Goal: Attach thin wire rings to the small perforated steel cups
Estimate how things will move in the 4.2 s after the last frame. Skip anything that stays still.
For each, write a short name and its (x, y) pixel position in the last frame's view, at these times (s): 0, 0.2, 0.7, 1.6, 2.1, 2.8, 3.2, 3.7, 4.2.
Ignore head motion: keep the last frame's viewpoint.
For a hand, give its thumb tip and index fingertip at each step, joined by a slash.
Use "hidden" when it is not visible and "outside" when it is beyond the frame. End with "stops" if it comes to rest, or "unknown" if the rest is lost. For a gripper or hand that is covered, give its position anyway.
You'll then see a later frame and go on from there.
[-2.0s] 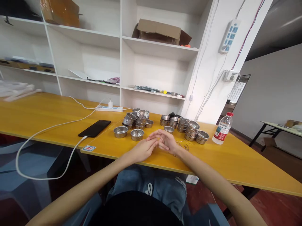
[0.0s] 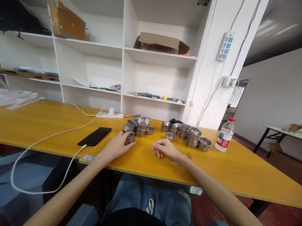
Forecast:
left hand: (134, 142)/(129, 141) (137, 142)/(132, 141) (137, 141)/(133, 136) (153, 140)/(155, 135) (171, 141)/(170, 137) (170, 142)/(164, 140) (170, 143)/(165, 140) (172, 142)/(171, 139) (177, 149)/(177, 147)
right hand: (151, 145)/(153, 152) (152, 142)/(154, 150) (155, 138)/(156, 146) (165, 137)/(158, 138) (175, 141)/(175, 142) (177, 151)/(178, 150) (177, 144)/(177, 143) (180, 151)/(181, 150) (179, 148)/(182, 148)

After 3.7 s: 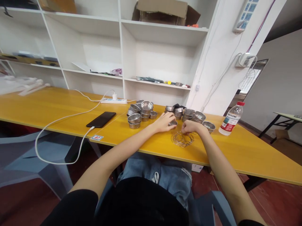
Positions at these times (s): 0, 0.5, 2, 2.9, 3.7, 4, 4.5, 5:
thin wire ring: hidden (182, 132) (172, 119) hidden hidden hidden hidden hidden
left hand: (176, 126)/(175, 123) (181, 132)/(181, 131) (170, 118)/(170, 119) stops
right hand: (183, 135)/(185, 134) (183, 132)/(186, 132) (168, 129)/(170, 116) (167, 128)/(167, 114) (168, 125)/(168, 107) (167, 125)/(166, 107) stops

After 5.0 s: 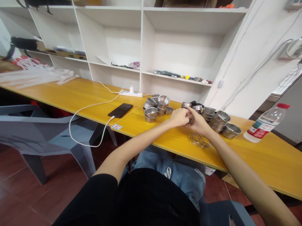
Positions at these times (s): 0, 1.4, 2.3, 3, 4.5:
small perforated steel cup: (190, 119) (185, 125) (186, 125) (186, 126) (185, 127)
left hand: (189, 117)/(187, 119) (189, 120)/(187, 122) (189, 121)/(185, 121) (189, 125)/(183, 125) (186, 127)/(182, 125)
right hand: (184, 124)/(184, 106) (183, 125)/(186, 124) (187, 122)/(188, 127) (186, 122)/(187, 128) (184, 122)/(184, 127)

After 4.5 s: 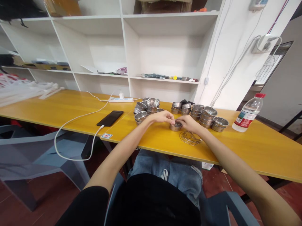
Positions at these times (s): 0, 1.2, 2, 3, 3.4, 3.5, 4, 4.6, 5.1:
small perforated steel cup: (176, 126) (176, 126) (177, 125) (177, 125) (176, 124) (176, 124) (176, 122) (178, 119) (176, 120)
left hand: (176, 126)/(173, 124) (180, 122)/(174, 122) (180, 122)/(175, 121) (179, 122)/(175, 121) (177, 119)/(174, 120) (176, 119)/(175, 119) (175, 117)/(175, 119) (178, 122)/(175, 124) (178, 124)/(176, 117)
right hand: (176, 121)/(176, 126) (179, 121)/(175, 120) (172, 123)/(174, 125) (172, 123)/(173, 123) (177, 120)/(178, 123) (176, 119)/(179, 123) (173, 126)/(173, 112) (171, 126)/(173, 110) (171, 127)/(172, 107)

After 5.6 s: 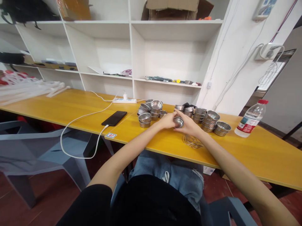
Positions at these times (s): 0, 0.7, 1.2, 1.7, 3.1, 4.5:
small perforated steel cup: (178, 122) (178, 123) (179, 121) (180, 118) (180, 121) (147, 115)
left hand: (176, 125)/(178, 116) (176, 120)/(175, 119) (183, 121)/(176, 117) (184, 121)/(180, 117) (182, 124)/(182, 118) (155, 116)/(149, 114)
right hand: (174, 130)/(173, 109) (173, 130)/(173, 110) (174, 127)/(178, 107) (177, 124)/(179, 105) (175, 127)/(178, 107) (174, 126)/(172, 113)

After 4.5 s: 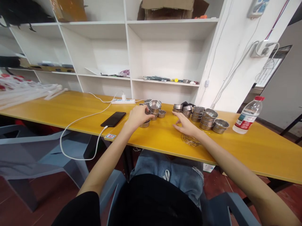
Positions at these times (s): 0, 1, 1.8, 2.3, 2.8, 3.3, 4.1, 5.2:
small perforated steel cup: (146, 115) (145, 116) (145, 116) (144, 113) stops
left hand: (154, 116)/(148, 113) (181, 131)/(180, 132) (168, 124)/(169, 118) (149, 118)/(147, 111) (145, 116)/(144, 109) (147, 117)/(142, 106) (176, 112)/(174, 107) (177, 120)/(177, 117)
right hand: (173, 125)/(171, 112) (193, 134)/(197, 132) (190, 131)/(195, 131) (189, 131)/(194, 130) (189, 130)/(193, 130) (189, 131)/(193, 130) (191, 132)/(195, 131) (190, 123)/(190, 122)

